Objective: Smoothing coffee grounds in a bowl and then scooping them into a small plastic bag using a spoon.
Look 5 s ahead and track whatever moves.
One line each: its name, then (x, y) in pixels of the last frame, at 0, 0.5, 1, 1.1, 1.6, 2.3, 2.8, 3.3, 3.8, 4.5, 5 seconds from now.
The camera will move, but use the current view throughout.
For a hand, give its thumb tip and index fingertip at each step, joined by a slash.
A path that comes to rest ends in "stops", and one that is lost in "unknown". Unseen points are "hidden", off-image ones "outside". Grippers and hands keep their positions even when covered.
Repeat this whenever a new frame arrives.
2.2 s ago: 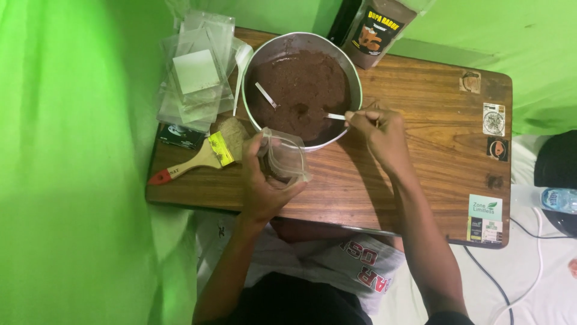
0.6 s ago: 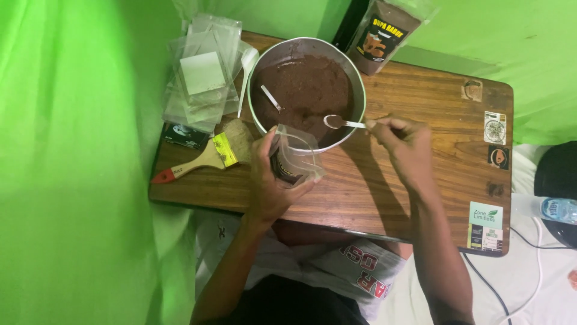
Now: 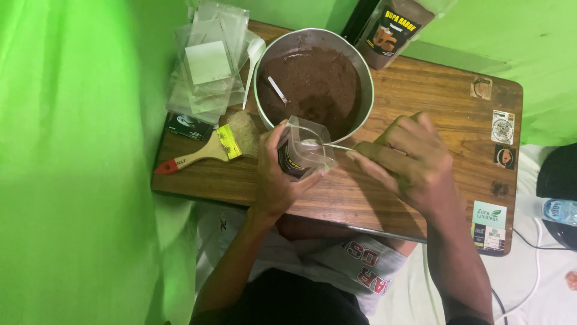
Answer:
small white plastic spoon: (326, 144) (351, 99) (341, 101) (342, 100) (354, 99) (349, 108) (350, 107) (352, 113) (327, 139) (355, 87) (354, 93)
small clear plastic pouch with black label: (303, 150) (297, 152) (289, 151) (291, 153) (299, 152) (294, 152) (293, 154) (300, 148) (302, 147) (295, 152) (291, 150)
left hand: (328, 169)/(286, 123) (322, 171)/(281, 126) (317, 171)/(271, 127) (318, 170)/(275, 129) (318, 173)/(284, 129) (317, 171)/(279, 129) (319, 172)/(279, 131) (320, 169)/(284, 127) (322, 168)/(284, 127) (315, 173)/(278, 133) (314, 166)/(274, 128)
right hand: (358, 148)/(364, 153) (370, 98)/(375, 106) (361, 103)/(358, 109) (364, 104)/(359, 110) (373, 102)/(372, 109) (374, 112)/(368, 118) (373, 109)/(369, 116) (373, 111)/(373, 122) (356, 141)/(361, 145) (371, 94)/(369, 104) (371, 97)/(368, 107)

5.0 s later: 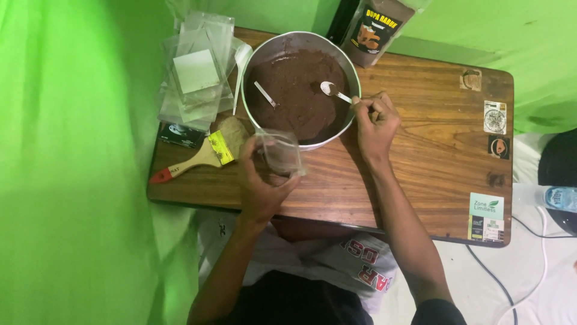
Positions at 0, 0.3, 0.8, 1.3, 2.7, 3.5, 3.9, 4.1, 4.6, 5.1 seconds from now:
small white plastic spoon: (339, 95) (339, 89) (329, 98) (329, 108) (332, 106) (313, 140) (299, 156) (295, 157) (347, 93) (347, 94)
small clear plastic pouch with black label: (279, 154) (279, 156) (273, 158) (284, 152) (286, 154) (292, 149) (286, 154) (285, 155) (272, 150) (285, 155)
left hand: (303, 169)/(261, 134) (300, 171)/(262, 137) (298, 171)/(253, 135) (305, 172)/(261, 134) (305, 169)/(260, 134) (314, 170)/(268, 132) (322, 169)/(259, 126) (316, 162)/(259, 128) (296, 160)/(257, 136) (305, 167)/(266, 134)
right hand: (356, 98)/(354, 107) (356, 93)/(358, 103) (348, 98)/(346, 106) (350, 108)/(349, 116) (353, 108)/(352, 118) (335, 140)/(346, 143) (320, 159)/(328, 160) (317, 159)/(325, 164) (363, 101)/(367, 108) (361, 103)/(361, 106)

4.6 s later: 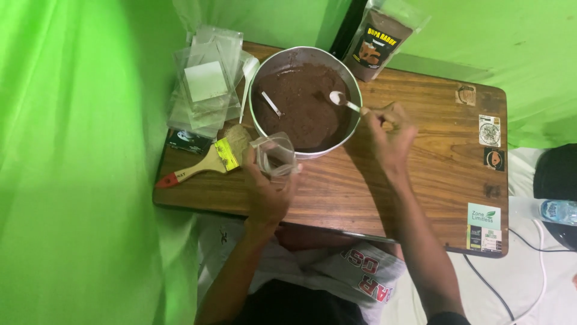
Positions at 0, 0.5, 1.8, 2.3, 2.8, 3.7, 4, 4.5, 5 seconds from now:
small white plastic spoon: (349, 104) (349, 105) (332, 101) (338, 110) (333, 124) (351, 88) (340, 97) (327, 84) (328, 102)
small clear plastic pouch with black label: (276, 157) (288, 162) (281, 164) (289, 159) (293, 158) (285, 157) (290, 159) (285, 162) (277, 163)
left hand: (299, 167)/(262, 143) (308, 174)/(271, 141) (303, 177)/(264, 144) (307, 176)/(270, 142) (311, 175)/(273, 139) (308, 174)/(266, 140) (309, 178)/(270, 141) (303, 177)/(266, 142) (304, 177)/(262, 144)
right hand: (364, 112)/(368, 118) (362, 113)/(362, 116) (353, 100)/(352, 108) (360, 113)/(358, 118) (357, 123)/(359, 134) (373, 95)/(376, 105) (353, 104)/(353, 110) (339, 87)/(346, 91) (344, 104)/(344, 110)

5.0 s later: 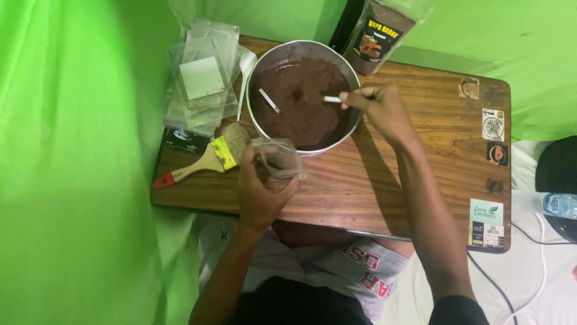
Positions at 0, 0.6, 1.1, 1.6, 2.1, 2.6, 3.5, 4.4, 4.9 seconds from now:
small white plastic spoon: (328, 98) (338, 107) (336, 111) (337, 114) (338, 116) (320, 139) (348, 87) stops
small clear plastic pouch with black label: (277, 162) (285, 158) (288, 157) (283, 158) (290, 156) (293, 155) (284, 160) (299, 167) (309, 203)
left hand: (303, 176)/(261, 142) (305, 175)/(265, 141) (309, 173)/(268, 140) (303, 173)/(263, 142) (305, 173)/(270, 141) (309, 172)/(273, 139) (314, 174)/(267, 139) (314, 187)/(282, 146) (325, 206)/(304, 167)
right hand: (345, 102)/(344, 107) (356, 111)/(357, 119) (355, 115)/(356, 119) (356, 116)/(358, 124) (356, 117)/(358, 127) (346, 138)/(353, 145) (361, 96)/(364, 106) stops

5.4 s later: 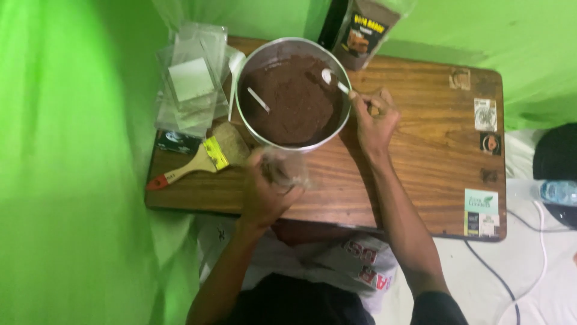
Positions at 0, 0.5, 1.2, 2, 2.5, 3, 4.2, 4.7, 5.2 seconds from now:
small white plastic spoon: (339, 85) (334, 87) (333, 88) (332, 87) (331, 123) (318, 120) stops
small clear plastic pouch with black label: (287, 170) (289, 166) (274, 159) (284, 154) (278, 156) (277, 156) (307, 178) (311, 180) (315, 187)
left hand: (307, 182)/(271, 146) (309, 183)/(272, 143) (298, 172)/(257, 143) (297, 173)/(265, 144) (299, 175)/(269, 145) (295, 174)/(266, 145) (321, 206)/(303, 156) (324, 206)/(308, 158) (327, 214)/(314, 161)
right hand: (352, 92)/(353, 99) (346, 96)/(349, 98) (348, 95)/(349, 99) (346, 96)/(348, 100) (335, 105)/(345, 117) (320, 107)/(334, 123) (320, 169)/(315, 175) (321, 175)/(318, 179) (320, 173)/(321, 177)

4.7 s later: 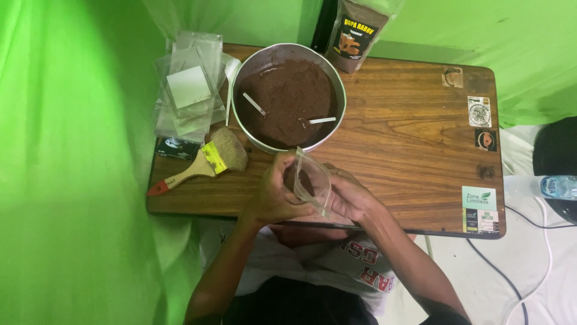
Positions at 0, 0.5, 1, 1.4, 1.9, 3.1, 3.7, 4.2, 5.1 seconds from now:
small white plastic spoon: (316, 121) (316, 121) (316, 121) (316, 121) (316, 121) (316, 121) (316, 121) (319, 121) (298, 106)
small clear plastic pouch with black label: (309, 181) (313, 188) (317, 189) (324, 207) (326, 209) (320, 210) (291, 195) (282, 175) (278, 169)
left hand: (322, 206)/(304, 160) (325, 214)/(311, 163) (325, 215)/(311, 165) (331, 220)/(325, 173) (329, 221)/(320, 176) (328, 218)/(317, 176) (311, 208)/(288, 167) (301, 194)/(271, 160) (298, 186)/(264, 152)
right hand: (320, 176)/(317, 180) (318, 174)/(319, 178) (317, 176)/(313, 177) (319, 170)/(309, 172) (317, 169)/(310, 176) (314, 174)/(314, 181) (327, 165)/(316, 156) (336, 122)/(341, 118) (306, 102)/(312, 105)

